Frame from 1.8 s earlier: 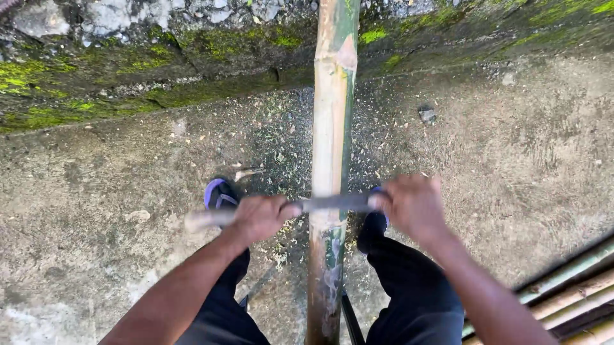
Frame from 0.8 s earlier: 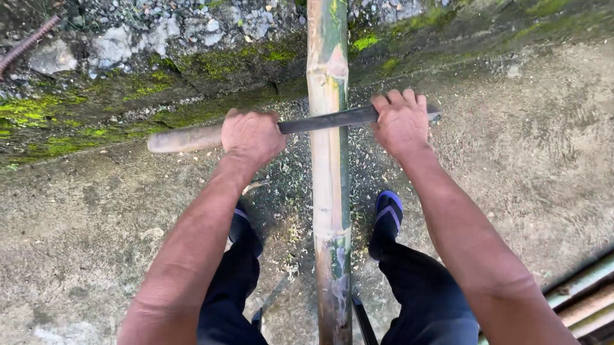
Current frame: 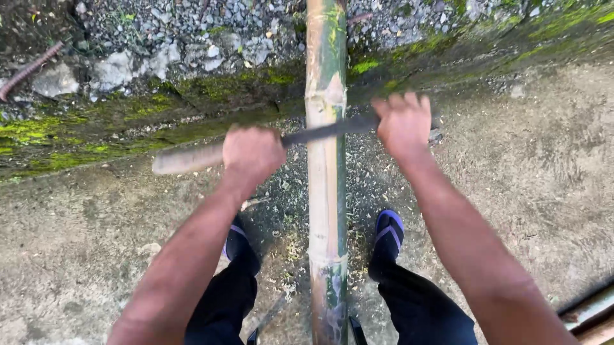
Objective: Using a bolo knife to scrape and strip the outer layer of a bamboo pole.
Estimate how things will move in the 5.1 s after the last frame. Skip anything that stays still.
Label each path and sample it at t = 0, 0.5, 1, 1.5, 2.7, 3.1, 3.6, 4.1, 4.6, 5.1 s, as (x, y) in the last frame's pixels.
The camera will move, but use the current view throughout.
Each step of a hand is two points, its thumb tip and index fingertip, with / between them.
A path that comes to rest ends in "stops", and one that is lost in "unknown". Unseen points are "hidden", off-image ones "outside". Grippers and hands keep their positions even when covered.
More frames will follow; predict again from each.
bolo knife with wooden handle: (297, 137) (298, 110) (310, 145) (312, 115) (310, 122) (316, 133) (312, 105) (305, 111) (303, 124) (302, 217)
left hand: (281, 137)/(270, 150) (284, 127)/(270, 139) (287, 141)/(282, 151) (284, 126)/(279, 136) (285, 134)/(282, 137) (292, 144)/(285, 144) (281, 124)/(277, 132) (283, 134)/(275, 138) (282, 143)/(275, 150) (285, 224)/(279, 232)
right hand: (384, 111)/(378, 101) (382, 102)/(375, 90) (391, 103)/(386, 99) (387, 81)/(389, 85) (380, 82)/(380, 79) (376, 81)/(381, 81) (380, 71)/(383, 75) (371, 71)/(371, 72) (367, 83)/(370, 85) (377, 191)/(376, 180)

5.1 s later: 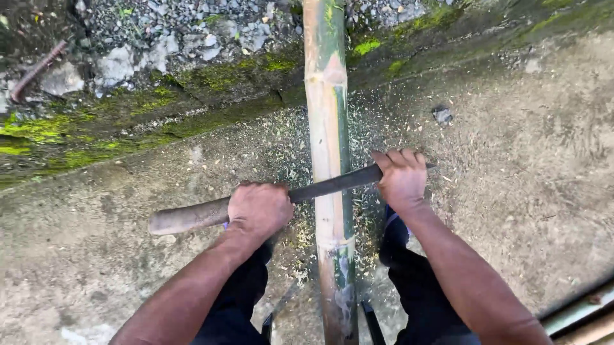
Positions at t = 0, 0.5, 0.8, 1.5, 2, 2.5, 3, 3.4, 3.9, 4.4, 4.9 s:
bolo knife with wooden handle: (299, 194) (304, 204) (303, 201) (301, 206) (299, 89) (293, 234) (297, 109) (303, 239) (221, 263) (221, 304) (230, 305)
partly stripped green bamboo pole: (330, 163) (330, 163) (330, 163) (330, 163) (330, 163) (330, 163) (330, 163) (330, 163) (339, 161) (346, 177) (343, 180)
left hand: (282, 200)/(277, 208) (287, 196)/(276, 195) (284, 197)/(273, 205) (282, 205)/(271, 214) (272, 105)/(266, 113) (295, 241)/(279, 242) (289, 117)/(274, 127) (295, 243)/(283, 243) (225, 292)/(244, 306) (229, 323)/(249, 335) (237, 321)/(255, 334)
right hand: (374, 166)/(373, 156) (381, 163)/(374, 157) (383, 169)/(377, 156) (381, 175)/(372, 164) (372, 60)/(367, 55) (372, 215)/(371, 198) (355, 101)/(367, 89) (360, 232)/(369, 218) (336, 324)/(355, 285) (335, 338)/(352, 309) outside/(348, 312)

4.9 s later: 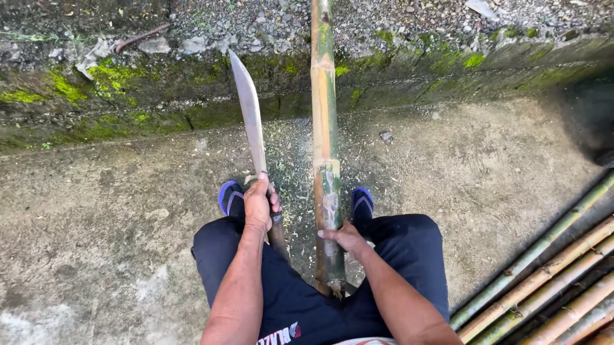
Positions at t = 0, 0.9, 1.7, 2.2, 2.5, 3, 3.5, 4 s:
bolo knife with wooden handle: (258, 158) (276, 143) (304, 75) (306, 59) (306, 62) (299, 86) (297, 138) (307, 104)
partly stripped green bamboo pole: (324, 117) (329, 105) (308, 113) stops
left hand: (261, 172)/(271, 188) (280, 156)/(294, 167) (305, 68)/(290, 82) (308, 53)/(295, 59) (308, 55)/(295, 63) (301, 79)/(287, 89) (297, 131)/(282, 144) (311, 95)/(293, 104)
right hand: (322, 231)/(329, 221) (305, 230)/(304, 217) (339, 79)/(344, 73) (334, 64)/(341, 62) (335, 63)/(339, 63) (328, 90)/(336, 86) (327, 139)/(336, 137) (335, 111)/(341, 109)

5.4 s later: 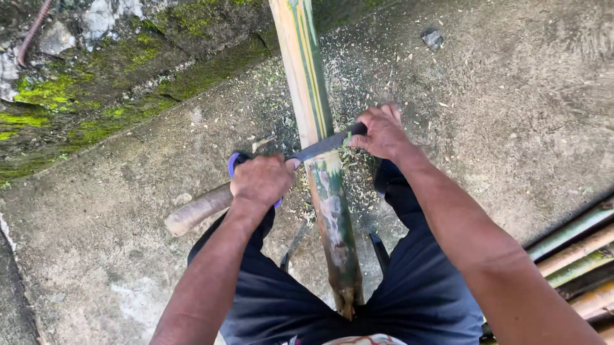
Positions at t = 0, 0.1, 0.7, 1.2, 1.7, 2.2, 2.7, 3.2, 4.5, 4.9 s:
bolo knife with wooden handle: (300, 155) (301, 160) (270, 1) (273, 33) (290, 158) (290, 154) (271, 27) (284, 137) (279, 55) (275, 27)
left hand: (298, 161)/(278, 174) (296, 163)/(279, 172) (265, 8)/(250, 25) (264, 37)/(253, 53) (277, 152)/(265, 164) (280, 152)/(263, 169) (264, 26)/(251, 46) (273, 130)/(258, 149) (272, 48)/(253, 68) (264, 28)/(251, 51)

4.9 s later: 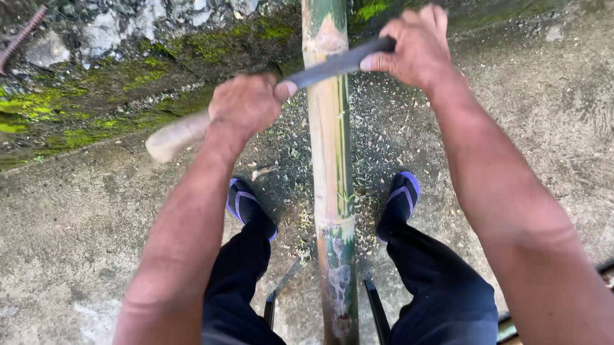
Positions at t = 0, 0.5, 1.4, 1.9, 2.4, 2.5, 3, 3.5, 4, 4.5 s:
bolo knife with wooden handle: (301, 80) (304, 79) (298, 70) (300, 75) (296, 115) (296, 92) (299, 178) (301, 138) (296, 179) (299, 209)
left hand: (290, 84)/(272, 101) (297, 87)/(273, 107) (292, 80)/(268, 94) (292, 82)/(272, 96) (287, 111)/(270, 124) (287, 99)/(268, 116) (292, 192)/(271, 200) (291, 148)/(270, 159) (286, 184)/(264, 197) (288, 219)/(269, 227)
right hand: (361, 72)/(377, 54) (361, 72)/(372, 56) (358, 64)/(370, 39) (359, 69)/(373, 45) (356, 96)/(368, 80) (356, 89)/(367, 68) (353, 162)/(365, 148) (360, 132)/(372, 116) (357, 161)/(370, 147) (355, 203)/(369, 182)

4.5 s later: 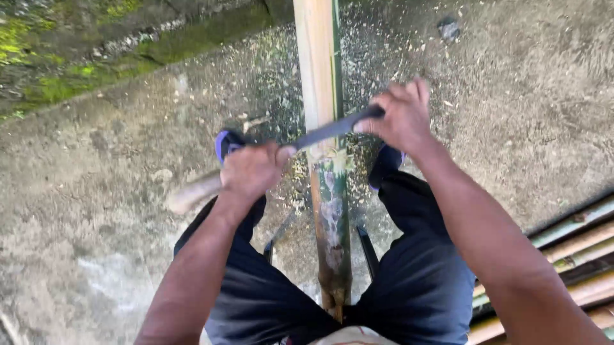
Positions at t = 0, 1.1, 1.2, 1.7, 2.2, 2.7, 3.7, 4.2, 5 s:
bolo knife with wooden handle: (302, 142) (300, 116) (302, 165) (294, 6) (310, 160) (312, 69) (319, 155) (318, 130) (311, 161)
left hand: (293, 147)/(274, 160) (291, 120)/(270, 132) (294, 157)/(273, 168) (286, 8)/(269, 23) (304, 162)/(284, 170) (309, 66)/(281, 80) (316, 159)/(293, 167) (319, 155)/(293, 164) (304, 158)/(281, 165)
right hand: (355, 137)/(368, 119) (359, 101)/(371, 92) (361, 142)/(374, 132) outside (367, 145)/(378, 131) (367, 49)/(374, 37) (372, 140)/(381, 128) (375, 131)/(384, 119) (371, 144)/(383, 136)

